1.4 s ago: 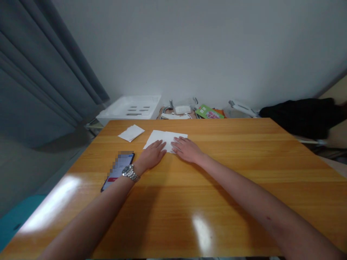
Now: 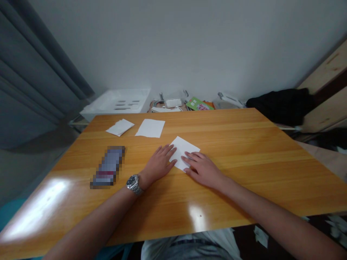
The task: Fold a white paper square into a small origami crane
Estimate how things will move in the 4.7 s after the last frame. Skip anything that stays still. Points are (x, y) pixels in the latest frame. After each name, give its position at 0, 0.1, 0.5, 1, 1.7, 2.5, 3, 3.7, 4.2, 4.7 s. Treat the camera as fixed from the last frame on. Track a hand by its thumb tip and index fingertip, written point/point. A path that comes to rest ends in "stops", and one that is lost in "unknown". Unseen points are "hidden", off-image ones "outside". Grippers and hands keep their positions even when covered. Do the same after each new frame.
white paper square: (183, 152) (183, 154) (185, 163) (183, 163) (185, 166) stops
left hand: (176, 161)/(177, 149) (174, 161)/(178, 150) (174, 163)/(180, 150) (167, 153)/(168, 148) (167, 151)/(168, 151) stops
right hand: (185, 169)/(181, 158) (186, 168)/(181, 157) (185, 157)/(182, 147) (185, 158)/(183, 147) (178, 158)/(174, 150) (175, 161)/(171, 152) (176, 159)/(171, 152) (174, 162)/(171, 152) stops

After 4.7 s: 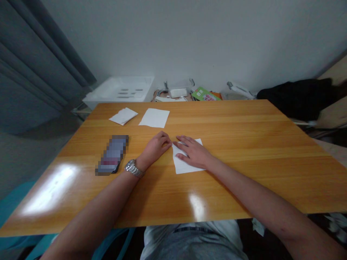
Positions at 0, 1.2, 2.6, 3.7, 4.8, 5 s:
white paper square: (188, 157) (192, 153) (190, 146) stops
left hand: (171, 143)/(171, 144) (180, 152)/(184, 143) (184, 165)/(190, 152) (183, 164)/(185, 148) (183, 161)/(184, 153) (182, 163)/(182, 153)
right hand: (177, 155)/(174, 143) (190, 138)/(187, 137) (201, 154)/(197, 143) (200, 162)/(194, 151) stops

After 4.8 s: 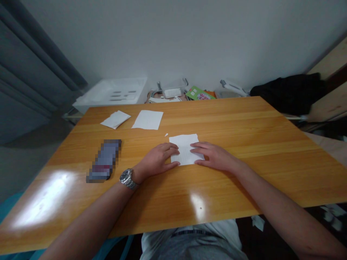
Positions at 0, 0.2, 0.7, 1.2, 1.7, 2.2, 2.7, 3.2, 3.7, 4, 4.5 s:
left hand: (179, 163)/(180, 155) (178, 165)/(178, 155) (177, 159)/(179, 154) (180, 164)/(179, 155) (176, 152)/(177, 142) (175, 151)/(174, 139) (176, 152)/(174, 141) (176, 152)/(174, 141) (175, 153)/(173, 143) (173, 150)/(173, 145) (170, 144)/(172, 138)
right hand: (197, 162)/(190, 153) (197, 161)/(191, 152) (197, 163)/(191, 154) (197, 152)/(193, 152) (195, 148)/(192, 144) (193, 148)/(189, 143) (193, 148)/(191, 140) (187, 147)/(190, 141) (187, 149)/(187, 140) (188, 148)/(187, 141) (188, 144)/(189, 139)

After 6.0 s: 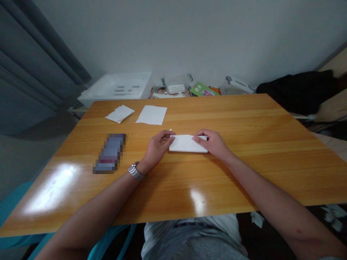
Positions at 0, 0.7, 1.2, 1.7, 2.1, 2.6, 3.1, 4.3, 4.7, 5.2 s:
white paper square: (188, 144) (188, 143) (188, 143) (188, 144) (190, 149) (192, 156) (190, 146) (188, 153) (189, 159) (190, 157)
left hand: (174, 138)/(174, 135) (174, 137)/(175, 135) (174, 138)/(173, 132) (175, 138)/(174, 135) (177, 141)/(177, 140) (181, 144)/(181, 142) (181, 141)/(181, 143) (177, 138)/(176, 146) (182, 142)/(181, 149) (184, 145)/(182, 150)
right hand: (193, 138)/(194, 139) (193, 138)/(194, 139) (193, 138)/(194, 139) (193, 138)/(194, 139) (193, 144)/(193, 144) (189, 150)/(192, 153) (191, 140)/(193, 145) (188, 143)/(191, 148) (191, 140)/(190, 145) (191, 138)/(191, 144)

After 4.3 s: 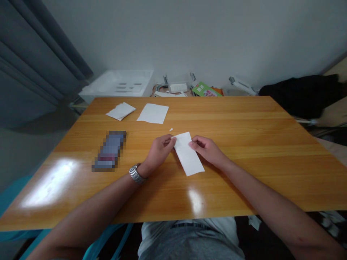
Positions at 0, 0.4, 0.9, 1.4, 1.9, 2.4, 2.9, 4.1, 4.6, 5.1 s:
white paper square: (189, 153) (189, 159) (191, 157) (189, 150) (188, 147) (186, 145) (186, 152) (188, 157) stops
left hand: (178, 138)/(176, 146) (183, 142)/(181, 149) (184, 145)/(182, 150) (183, 141)/(183, 147) (184, 144)/(183, 149) (180, 140)/(178, 148) (181, 141)/(177, 149) (180, 139)/(179, 143) (182, 142)/(182, 146) (184, 145)/(182, 151)
right hand: (189, 143)/(192, 148) (192, 141)/(191, 145) (192, 139)/(192, 144) (192, 140)/(192, 146) (193, 137)/(194, 145) (190, 143)/(193, 150) stops

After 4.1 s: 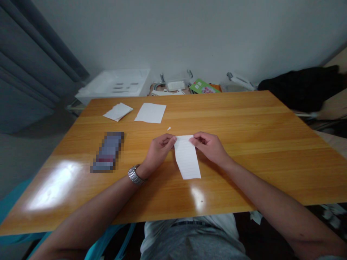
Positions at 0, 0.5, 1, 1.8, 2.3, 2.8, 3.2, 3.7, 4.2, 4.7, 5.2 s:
white paper square: (187, 156) (188, 155) (186, 154) (189, 146) (191, 141) (191, 138) (188, 143) (191, 143) (190, 143) (189, 144) (186, 146)
left hand: (178, 138)/(177, 142) (180, 140)/(181, 145) (182, 144)/(180, 150) (186, 149)/(183, 153) (185, 147)/(182, 153) (181, 144)/(178, 150) (173, 143)/(176, 137) (183, 159)/(186, 147) (179, 161)/(185, 148) (173, 158)/(182, 151) (174, 148)/(177, 141)
right hand: (191, 140)/(191, 142) (191, 138)/(195, 144) (190, 140)/(191, 144) (196, 132)/(197, 138) (200, 127)/(199, 133) (201, 126)/(199, 132) (198, 134)/(200, 140) (195, 137)/(192, 128) (192, 143)/(185, 134) (192, 140)/(188, 128) (195, 148)/(189, 137)

